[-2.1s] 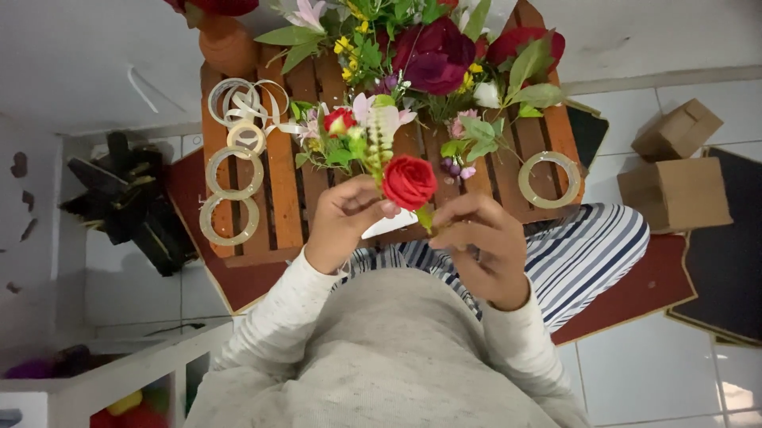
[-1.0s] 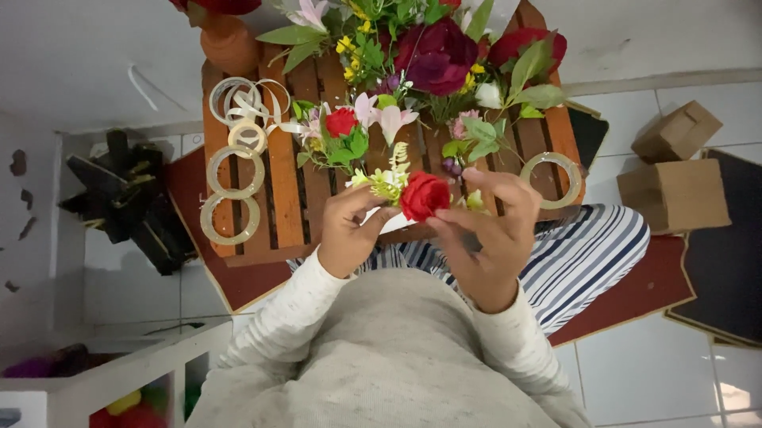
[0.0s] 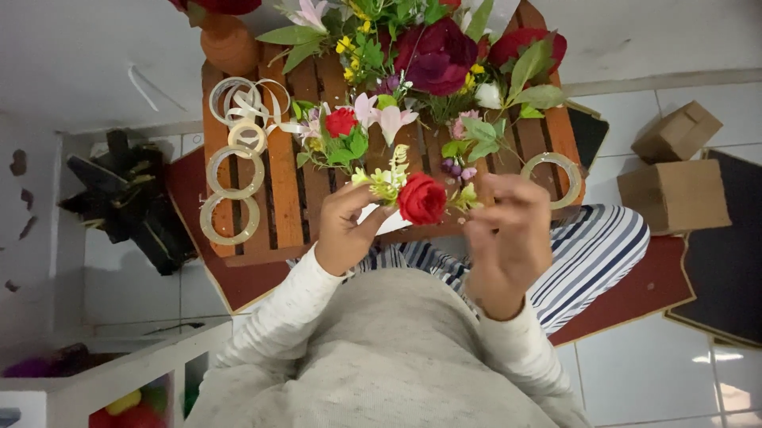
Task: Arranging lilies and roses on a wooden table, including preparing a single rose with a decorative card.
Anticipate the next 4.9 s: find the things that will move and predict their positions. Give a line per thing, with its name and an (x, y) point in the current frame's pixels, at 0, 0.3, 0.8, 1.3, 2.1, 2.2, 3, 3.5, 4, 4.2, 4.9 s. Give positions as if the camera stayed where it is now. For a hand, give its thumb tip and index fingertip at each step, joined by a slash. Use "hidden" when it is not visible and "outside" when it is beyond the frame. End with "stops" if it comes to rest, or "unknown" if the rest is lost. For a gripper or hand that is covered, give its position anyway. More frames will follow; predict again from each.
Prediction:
red rose with yellow-green sprigs: (419, 199) (424, 213) (427, 226) (422, 185) (432, 190) (430, 185) (426, 184) (427, 186) (421, 190) (420, 192) (419, 215)
left hand: (387, 202)/(393, 195) (392, 208)/(398, 206) (394, 211)/(411, 210) (396, 202)/(398, 193) (406, 211)/(414, 203) (404, 209)/(408, 198) (405, 215)/(412, 203) (406, 219)/(414, 209) (399, 205)/(409, 203) (397, 202)/(408, 201) (397, 207)/(408, 218)
right hand: (473, 218)/(472, 214) (438, 213)/(436, 185) (433, 229)/(419, 204) (489, 189)/(490, 185) (459, 186)/(457, 179) (442, 195)/(453, 178) (415, 200)/(445, 169) (435, 195)/(449, 178) (457, 192)/(463, 171) (419, 212)/(433, 180) (434, 209)/(433, 191)

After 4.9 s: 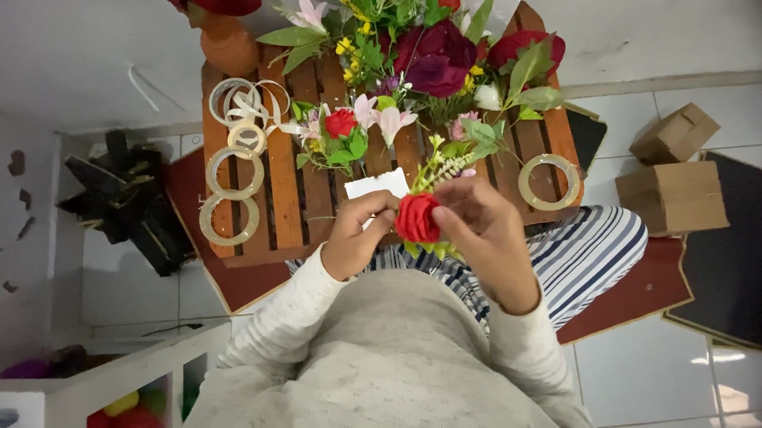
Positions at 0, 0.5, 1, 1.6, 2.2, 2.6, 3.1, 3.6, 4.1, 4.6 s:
red rose with yellow-green sprigs: (419, 216) (420, 223) (414, 229) (413, 229) (406, 221) (403, 222) (402, 222) (405, 204) (427, 196) (423, 192)
left hand: (397, 208)/(408, 219) (389, 204)/(400, 227) (389, 214)/(402, 229) (386, 222)/(400, 234) (391, 214)/(404, 225) (399, 209)/(408, 223) (389, 219)/(401, 229) (391, 204)/(405, 209) (396, 192)/(414, 202) (391, 191)/(411, 194)
right hand: (435, 211)/(433, 192) (433, 219)/(428, 204) (424, 225)/(422, 201) (448, 221)/(444, 214) (431, 235)/(422, 238) (421, 240)/(413, 228) (416, 238)/(408, 227) (460, 212)/(448, 203) (413, 208)/(431, 201) (434, 208)/(452, 202)

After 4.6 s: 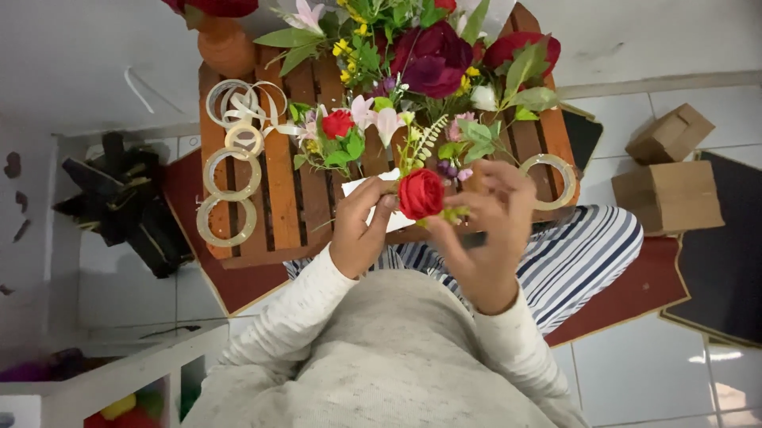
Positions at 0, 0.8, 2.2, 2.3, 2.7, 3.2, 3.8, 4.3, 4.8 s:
red rose with yellow-green sprigs: (420, 193) (420, 193) (423, 195) (420, 192) (426, 196) (417, 195) (425, 217) (424, 224) (417, 215)
left hand: (388, 192)/(408, 194) (393, 195)/(400, 197) (396, 196)/(406, 196) (393, 194)/(401, 194) (395, 200)/(406, 198) (386, 196)/(395, 198) (400, 205)/(406, 214) (397, 209)/(406, 213) (391, 203)/(397, 211)
right hand: (431, 208)/(448, 202) (435, 209)/(449, 203) (428, 199)/(432, 206) (424, 200)/(428, 206) (410, 201)/(422, 202) (452, 195)/(447, 203) (431, 223)/(421, 191) (449, 215)/(435, 206) (437, 213)/(427, 187)

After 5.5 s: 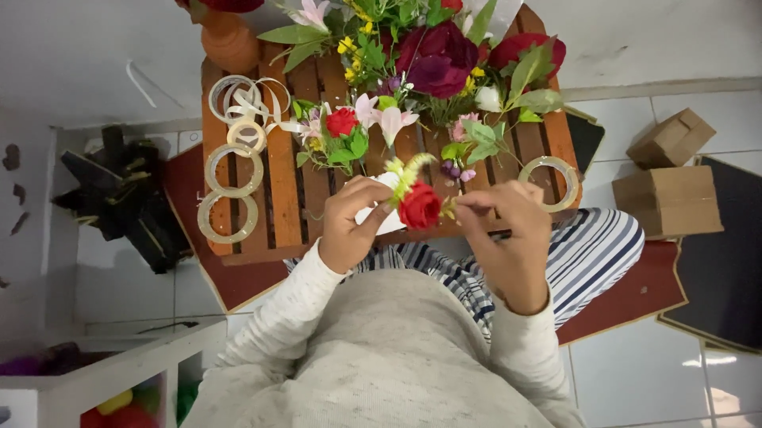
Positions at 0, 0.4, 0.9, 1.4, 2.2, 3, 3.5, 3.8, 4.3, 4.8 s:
red rose with yellow-green sprigs: (418, 202) (420, 196) (413, 181) (428, 192) (426, 184) (428, 181) (438, 177) (439, 180) (415, 162) (424, 180)
left hand: (393, 199)/(396, 200) (396, 194)/(401, 198) (392, 189)/(397, 189) (398, 199)/(408, 199) (398, 200)/(407, 198) (405, 203)/(408, 194) (416, 210)/(417, 202) (415, 207)/(419, 206) (397, 194)/(397, 190) (403, 200)/(406, 183)
right hand: (458, 203)/(455, 194) (403, 212)/(426, 203) (446, 201)/(451, 188) (454, 185)/(443, 204) (437, 188)/(433, 200) (445, 186)/(438, 203) (455, 182)/(452, 197) (429, 195)/(442, 189) (434, 198)/(437, 202) (453, 207)/(455, 195)

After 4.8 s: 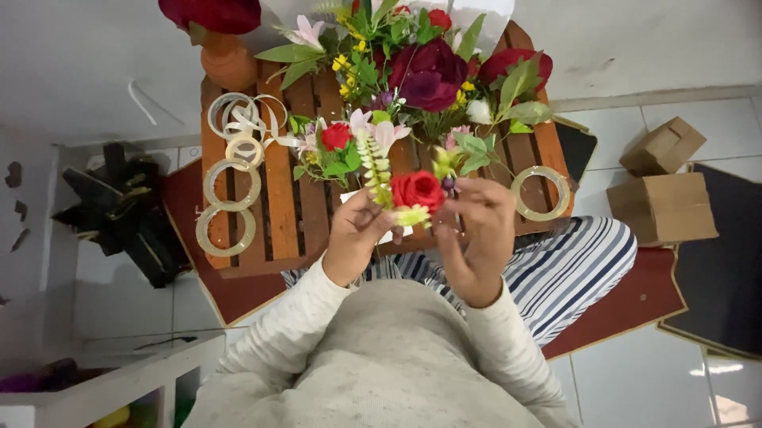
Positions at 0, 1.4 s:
red rose with yellow-green sprigs: (414, 191) (408, 224)
right hand: (442, 218)/(443, 206) (401, 239)/(411, 239)

